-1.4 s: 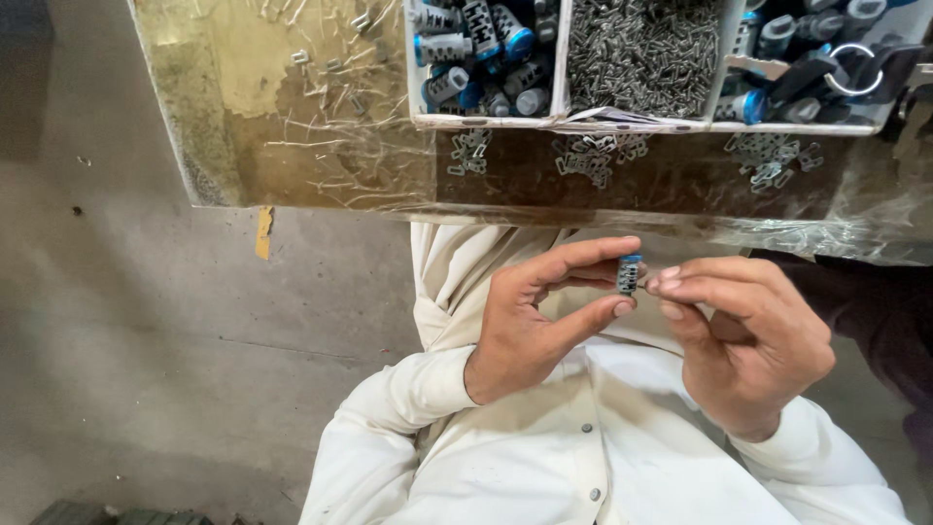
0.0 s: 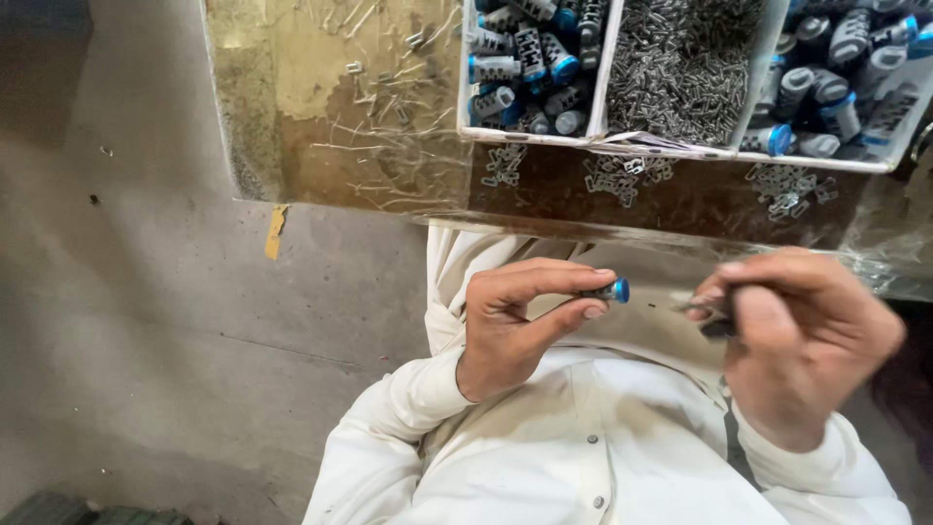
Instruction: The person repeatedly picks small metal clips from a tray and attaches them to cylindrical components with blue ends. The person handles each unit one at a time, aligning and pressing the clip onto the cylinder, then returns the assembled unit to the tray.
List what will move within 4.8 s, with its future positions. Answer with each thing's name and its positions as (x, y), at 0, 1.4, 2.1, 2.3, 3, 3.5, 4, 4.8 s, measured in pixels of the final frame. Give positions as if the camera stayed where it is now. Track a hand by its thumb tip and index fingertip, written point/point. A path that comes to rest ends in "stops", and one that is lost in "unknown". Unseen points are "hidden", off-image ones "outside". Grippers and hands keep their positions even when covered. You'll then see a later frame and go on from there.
grey lock cylinder with blue end: hidden (644, 262) (649, 1) outside outside outside outside (669, 5)
left hand: (596, 312)/(603, 278) (630, 269)/(628, 218) (614, 70)/outside (635, 14)/outside (645, 53)/outside (644, 49)/outside (654, 49)/outside (649, 73)/outside
right hand: (755, 278)/(741, 257) (635, 273)/(681, 224) (679, 80)/(710, 12) (670, 73)/(686, 32) (676, 54)/(708, 42) (672, 55)/(702, 48) (679, 78)/(704, 56) (701, 49)/(726, 51)

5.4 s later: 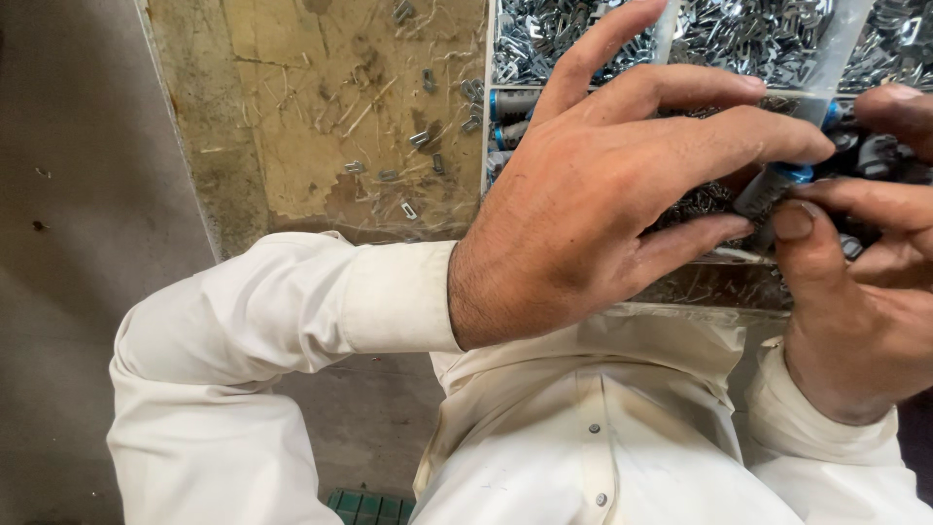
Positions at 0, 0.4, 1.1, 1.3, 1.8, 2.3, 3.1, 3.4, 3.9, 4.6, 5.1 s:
grey lock cylinder with blue end: (773, 187) (773, 177) (773, 171) (770, 182) (766, 189) (769, 170) (767, 180) (767, 184) (772, 182) (722, 504) (659, 452)
left hand: (733, 233)/(814, 145) (738, 218)/(822, 137) (739, 216)/(813, 138) (738, 220)/(814, 142) (732, 230)/(810, 138) (738, 208)/(808, 130) (731, 217)/(800, 136) (731, 227)/(807, 141) (737, 223)/(822, 146) (725, 512)/(754, 491) (658, 478)/(666, 428)
right hand: (773, 208)/(802, 191) (780, 213)/(805, 190) (761, 202)/(788, 181) (753, 195)/(783, 173) (780, 211)/(796, 193) (731, 227)/(767, 206) (760, 205)/(790, 200) (793, 224)/(806, 209) (801, 223)/(793, 207) outside outside

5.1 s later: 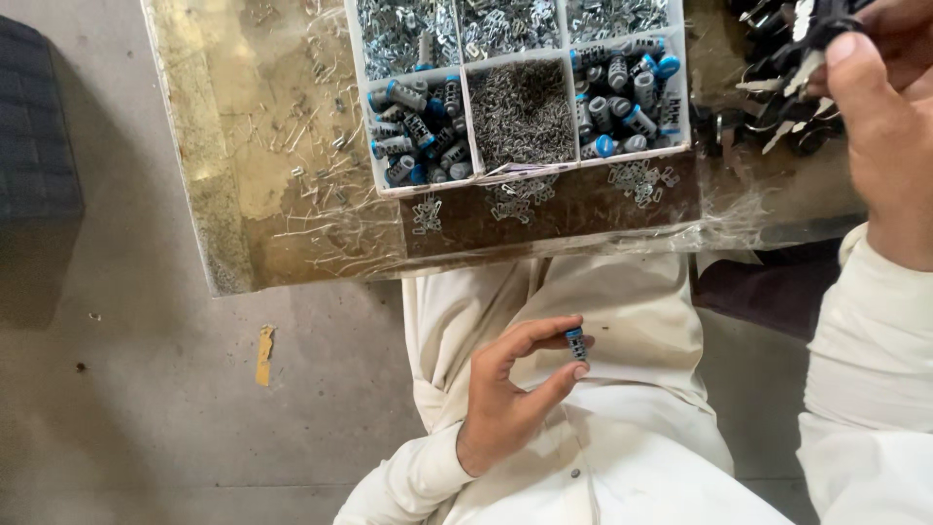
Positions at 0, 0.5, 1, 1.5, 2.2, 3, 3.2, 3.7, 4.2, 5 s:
grey lock cylinder with blue end: (576, 344) (584, 342) (569, 326) (486, 290) (463, 285) (487, 285) (491, 286) (497, 287) (502, 292) (501, 295)
black-headed keys on a ring: (821, 44) (727, 87) (638, 128) (632, 137) stops
left hand: (583, 372)/(575, 320) (589, 372)/(583, 317) (575, 353)/(567, 303) (496, 311)/(477, 269) (474, 305)/(456, 265) (495, 312)/(478, 264) (500, 313)/(483, 266) (505, 314)/(487, 266) (509, 317)/(492, 266) (508, 322)/(492, 272)
right hand: (840, 70)/(836, 44) (890, 69)/(857, 80) (657, 135)/(649, 114) (516, 273)/(494, 245) (477, 239)/(475, 224) (504, 283)/(510, 264) (511, 283)/(513, 266) (523, 281)/(514, 263) (516, 294)/(525, 281) (509, 293)/(510, 276)

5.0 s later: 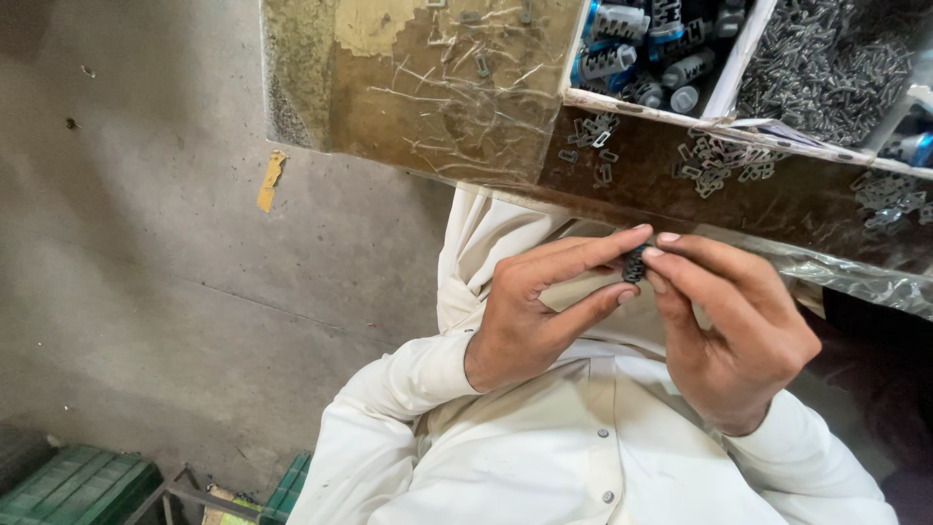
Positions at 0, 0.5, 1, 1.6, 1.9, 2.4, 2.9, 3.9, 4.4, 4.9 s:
grey lock cylinder with blue end: (634, 264) (579, 230) (662, 258) (653, 251) (652, 251) (651, 248) (674, 262) (656, 255) (581, 225) (661, 256)
left hand: (626, 299)/(638, 232) (587, 264)/(579, 199) (651, 294)/(660, 226) (647, 287)/(654, 218) (648, 286)/(654, 218) (650, 282)/(655, 214) (664, 296)/(676, 226) (641, 289)/(652, 220) (586, 258)/(576, 192) (654, 290)/(662, 217)
right hand: (652, 268)/(664, 248) (631, 229)/(648, 209) (689, 270)/(706, 255) (719, 231)/(729, 203) (713, 236)/(723, 210) (721, 234)/(739, 216) (687, 268)/(711, 252) (687, 259)/(694, 233) (629, 222)/(638, 201) (688, 268)/(707, 255)

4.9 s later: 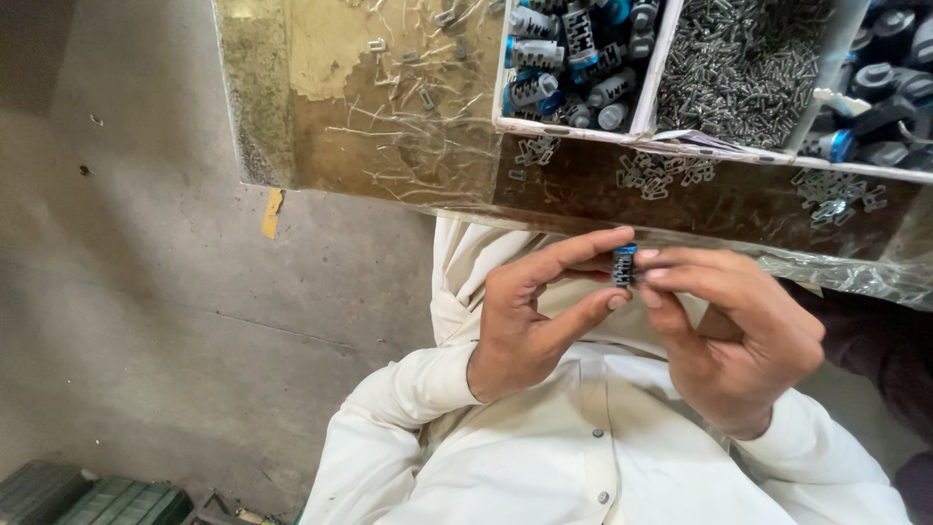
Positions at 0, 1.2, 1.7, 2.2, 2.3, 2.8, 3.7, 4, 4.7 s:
grey lock cylinder with blue end: (622, 267) (661, 276) (677, 287) (667, 281) (668, 280) (666, 280) (656, 282) (644, 278) (648, 277)
left hand: (619, 301)/(619, 229) (657, 313)/(662, 246) (670, 320)/(682, 256) (664, 317)/(670, 252) (664, 318)/(670, 252) (661, 316)/(668, 247) (643, 317)/(661, 249) (635, 312)/(646, 244) (638, 311)/(646, 243)
right hand: (647, 278)/(663, 264) (745, 252)/(786, 229) (764, 252)/(782, 244) (770, 262)/(801, 236) (760, 251)/(793, 221) (700, 291)/(721, 278) (662, 299)/(680, 284) (670, 287)/(681, 265) (668, 280)/(691, 262)

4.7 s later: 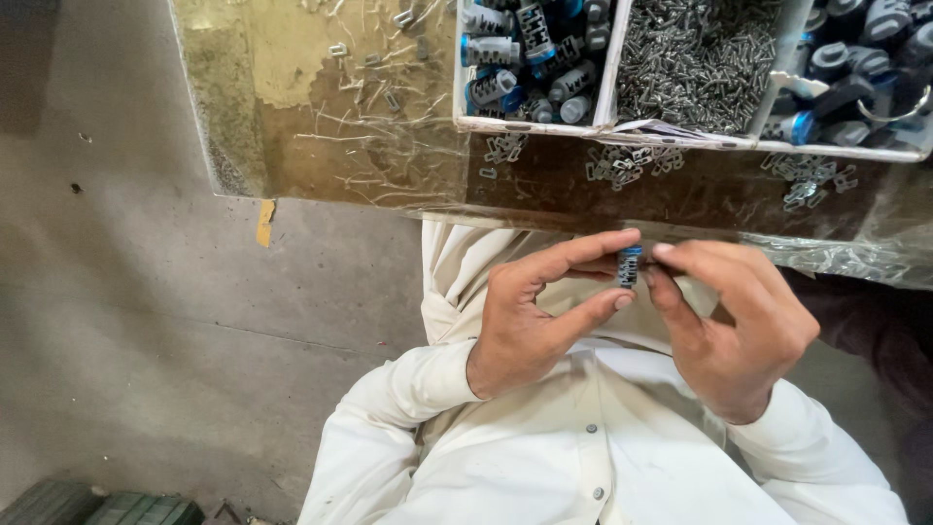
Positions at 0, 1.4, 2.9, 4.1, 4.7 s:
grey lock cylinder with blue end: (628, 267) (608, 291) hidden hidden hidden
black-headed keys on a ring: (851, 99) (915, 130) hidden hidden hidden
left hand: (620, 301)/(624, 233) (604, 311)/(605, 276) (574, 267)/(583, 225) (668, 21)/outside outside
right hand: (650, 268)/(671, 250) (931, 163)/outside (555, 68)/(581, 32) (703, 51)/outside outside

